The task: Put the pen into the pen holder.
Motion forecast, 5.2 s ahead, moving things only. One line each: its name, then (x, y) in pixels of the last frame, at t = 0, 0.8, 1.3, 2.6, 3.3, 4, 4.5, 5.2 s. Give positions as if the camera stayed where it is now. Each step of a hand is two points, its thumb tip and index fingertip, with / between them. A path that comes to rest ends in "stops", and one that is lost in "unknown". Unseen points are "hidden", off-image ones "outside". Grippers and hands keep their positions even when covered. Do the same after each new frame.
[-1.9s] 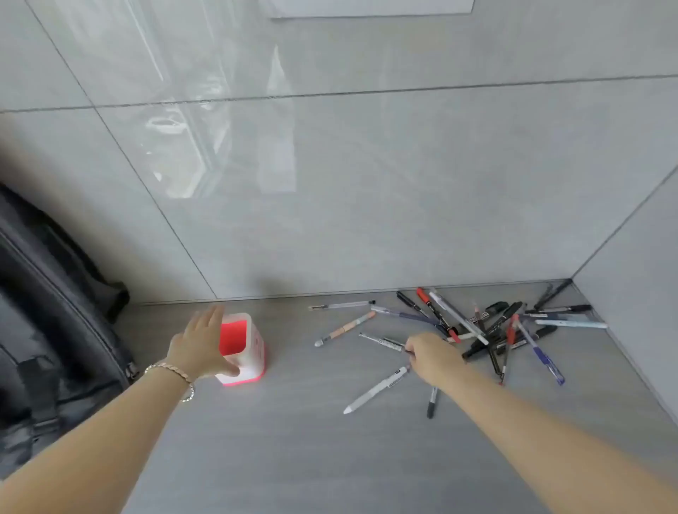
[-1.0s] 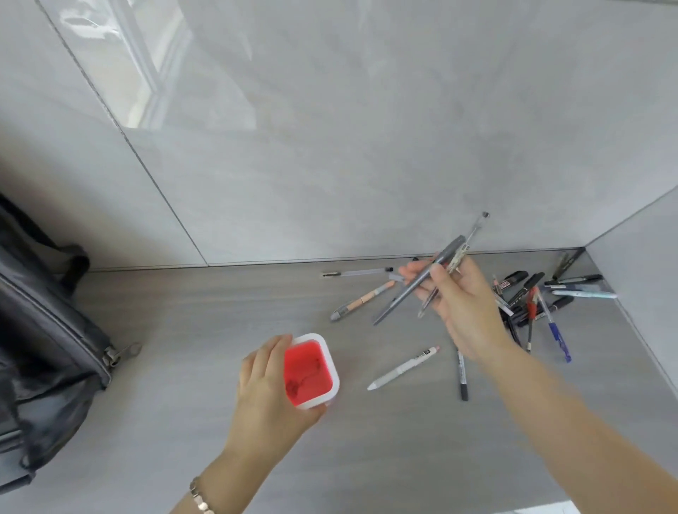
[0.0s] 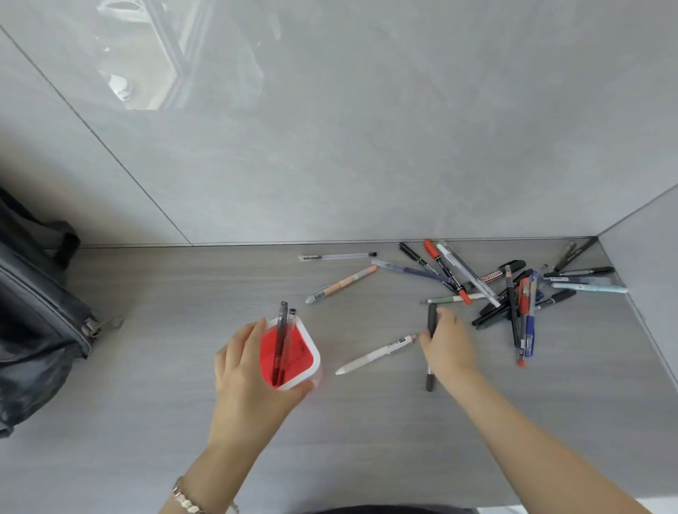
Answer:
white and red pen holder: (290, 354) (292, 360) (350, 337) (419, 334) (456, 344) (461, 334) (465, 338) (479, 356)
white pen and black-capped pen pair: (430, 347) (387, 307) (469, 358) stops
peach pen and clear pen pair: (342, 284) (342, 284) (342, 284) (366, 289) (440, 335) (440, 335) (440, 335) hidden
black marker and blue-gray pen pair: (415, 264) (415, 264) (415, 264) (415, 264) (415, 264) (408, 281) (392, 277) hidden
left hand: (316, 380)/(264, 313) (314, 386)/(270, 319) (372, 372)/(330, 287) (346, 306)/(364, 274) (456, 296)/(460, 272) (383, 288)/(378, 279) (368, 291)/(377, 272) (490, 337)/(486, 328)
right hand: (422, 334)/(437, 319) (377, 285)/(381, 261) (354, 377)/(376, 296) (419, 370)/(434, 311) (451, 374)/(461, 314) (460, 360)/(458, 314) (453, 367)/(467, 310) (438, 376)/(473, 323)

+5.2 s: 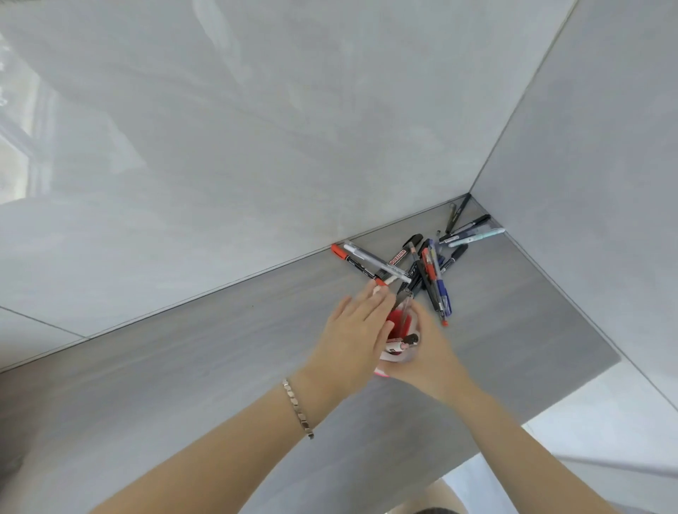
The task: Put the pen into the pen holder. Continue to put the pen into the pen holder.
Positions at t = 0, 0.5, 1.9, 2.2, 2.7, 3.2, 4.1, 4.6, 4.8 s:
white and red pen holder: (399, 335) (510, 255) (436, 345) (435, 346) (511, 302) (526, 287) (431, 335) (430, 340) (453, 331)
red marker and white pen pair: (367, 263) (369, 263) (406, 328) (408, 332) (505, 282) (505, 282) hidden hidden hidden
red pen and black pencil pair: (430, 278) (430, 278) (430, 278) (430, 278) (430, 278) (427, 265) (420, 311) (427, 320) (429, 323)
left hand: (393, 317)/(394, 308) (370, 246)/(349, 257) (420, 330)/(401, 280) (416, 334)/(404, 298) (439, 287)/(419, 270) (429, 289)/(420, 284) (429, 321)/(432, 287) (438, 327)/(430, 313) (459, 326)/(449, 289)
right hand: (370, 369)/(383, 308) (504, 287)/(510, 254) (437, 383)/(423, 318) (429, 384)/(427, 327) (498, 335)/(504, 285) (514, 315)/(521, 274) (428, 368)/(426, 303) (444, 377)/(432, 297) (456, 307)/(456, 269)

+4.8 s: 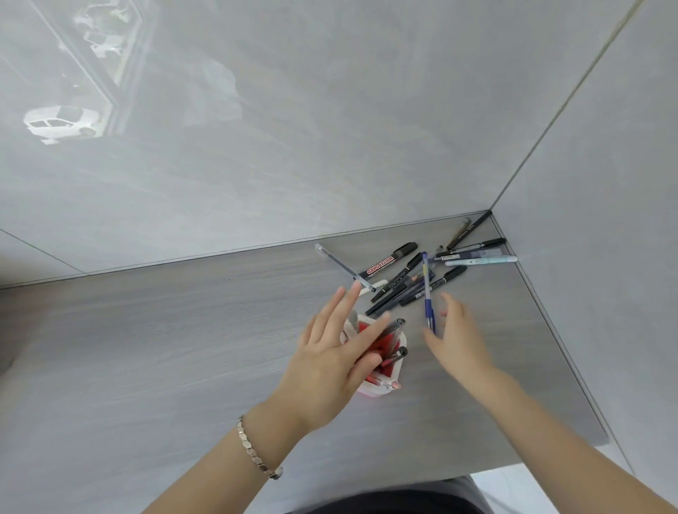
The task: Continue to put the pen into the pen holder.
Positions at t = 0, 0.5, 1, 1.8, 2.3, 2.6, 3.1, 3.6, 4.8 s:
white and red pen holder: (379, 358) (372, 354) (324, 319) (321, 335) (320, 331) (319, 330) (319, 330) (316, 333) (323, 332)
blue-capped gel pen: (428, 295) (464, 254) (445, 246) (392, 273) (314, 314) stops
thick black marker with red label: (386, 262) (386, 262) (386, 262) (386, 262) (386, 262) (376, 268) (340, 252) (317, 297) (310, 305)
green-white pen and clear gray pen pair: (352, 274) (352, 274) (352, 274) (352, 274) (352, 274) (352, 274) (352, 274) (352, 274) (339, 248)
left hand: (385, 355)/(393, 313) (367, 388)/(378, 302) (340, 353)/(312, 286) (331, 361)/(297, 288) (331, 359)/(299, 291) stops
right hand: (425, 331)/(439, 291) (478, 276)/(475, 269) (463, 248)/(468, 245) (328, 296)/(331, 296) (361, 244)/(354, 235) (385, 253)/(403, 232) (348, 255)/(370, 200) (315, 302)/(308, 261) (343, 258)/(346, 257)

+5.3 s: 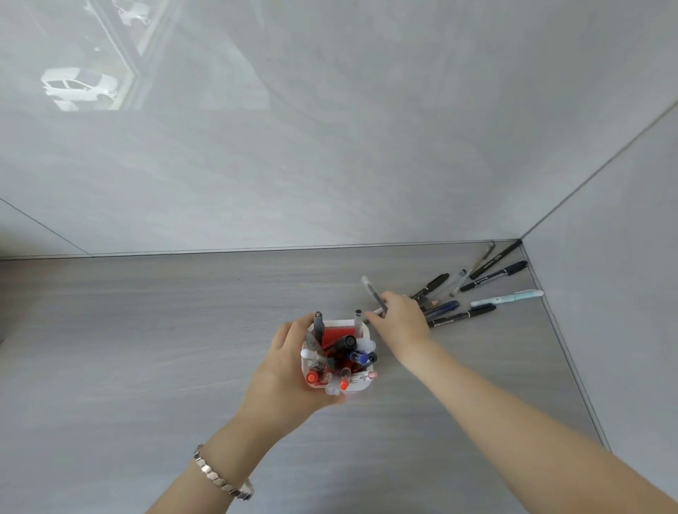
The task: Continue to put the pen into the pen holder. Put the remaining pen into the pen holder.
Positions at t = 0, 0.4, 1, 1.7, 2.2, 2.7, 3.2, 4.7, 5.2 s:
green-white pen and clear gray pen pair: (376, 297) (385, 286) (431, 312) (384, 344) (366, 352) hidden hidden hidden hidden
black marker and navy pen pair: (453, 314) (453, 314) (453, 314) (453, 314) (453, 314) (438, 345) (535, 476) hidden hidden
bunch of black marker, pencil and clear pen: (434, 288) (434, 288) (434, 288) (434, 288) (434, 288) (434, 288) (434, 288) (434, 288) (416, 294)
right hand: (366, 309)/(374, 312) (372, 299)/(378, 292) (393, 310)/(396, 308) (358, 333)/(388, 280) (434, 322)/(422, 299) (449, 357)/(449, 338) (454, 360)/(426, 345) (343, 350)/(357, 309) (414, 307)/(411, 303)

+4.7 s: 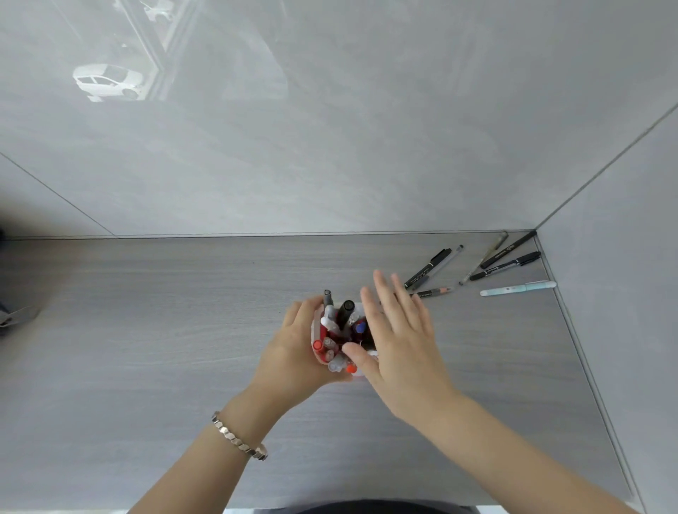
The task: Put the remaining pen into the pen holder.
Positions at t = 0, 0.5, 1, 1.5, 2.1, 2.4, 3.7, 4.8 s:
white and red pen holder: (343, 339) (348, 340) (348, 337) (348, 339) (355, 344) (351, 344) (347, 345) (360, 332)
bunch of black marker, pencil and clear pen: (430, 274) (423, 280) (429, 271) (437, 296) (409, 308) (387, 312) (366, 305) hidden
black twin-tip marker: (506, 266) (506, 266) (506, 266) (506, 266) (506, 266) (506, 266) (506, 266) (520, 314)
left hand: (357, 373)/(335, 299) (361, 365)/(339, 301) (362, 365)/(340, 299) (362, 364)/(341, 299) (377, 335)/(372, 289) (357, 370)/(351, 286) (356, 364)/(353, 287) (364, 369)/(356, 286)
right hand: (348, 325)/(364, 290) (422, 293)/(420, 290) (449, 262)/(466, 257) (424, 278)/(441, 287) (377, 312)/(389, 319) (361, 313)/(366, 286) (357, 342)/(353, 321) (517, 304)/(530, 287)

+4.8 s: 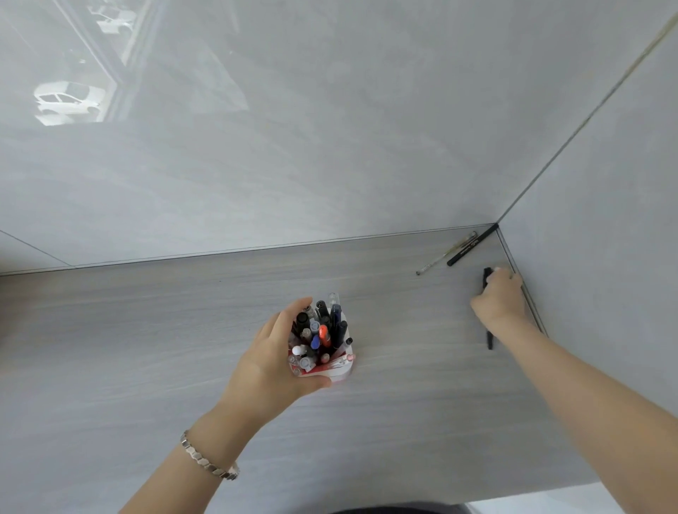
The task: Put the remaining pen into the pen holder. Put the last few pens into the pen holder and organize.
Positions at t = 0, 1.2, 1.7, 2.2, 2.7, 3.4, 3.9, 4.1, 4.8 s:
white and red pen holder: (323, 347) (320, 352) (337, 354) (333, 354) (329, 357) (326, 351) stops
black twin-tip marker: (488, 307) (344, 350) (343, 350) (342, 351) (342, 351) (342, 351) (342, 351) (342, 351) hidden
light blue pen: hidden (372, 329) (437, 364) (425, 358) (360, 326) hidden hidden hidden hidden
black pen and clear olive pen pair: (465, 247) (465, 247) (465, 247) (465, 247) (465, 247) (465, 247) (447, 277) (448, 304) (422, 357)
left hand: (332, 383)/(315, 300) (337, 384)/(311, 295) (348, 341)/(345, 310) (358, 348)/(338, 319) (341, 349)/(336, 332) (334, 354)/(335, 299) (336, 351)/(334, 298) (336, 353)/(334, 299) (335, 329)/(332, 299)
right hand: (485, 298)/(496, 280) (326, 349)/(343, 327) (431, 318)/(419, 307) (433, 325)/(429, 314) (366, 325)/(372, 306) (445, 263)/(448, 257) (440, 264)/(452, 253) (442, 287)/(451, 269) (425, 320)/(423, 326)

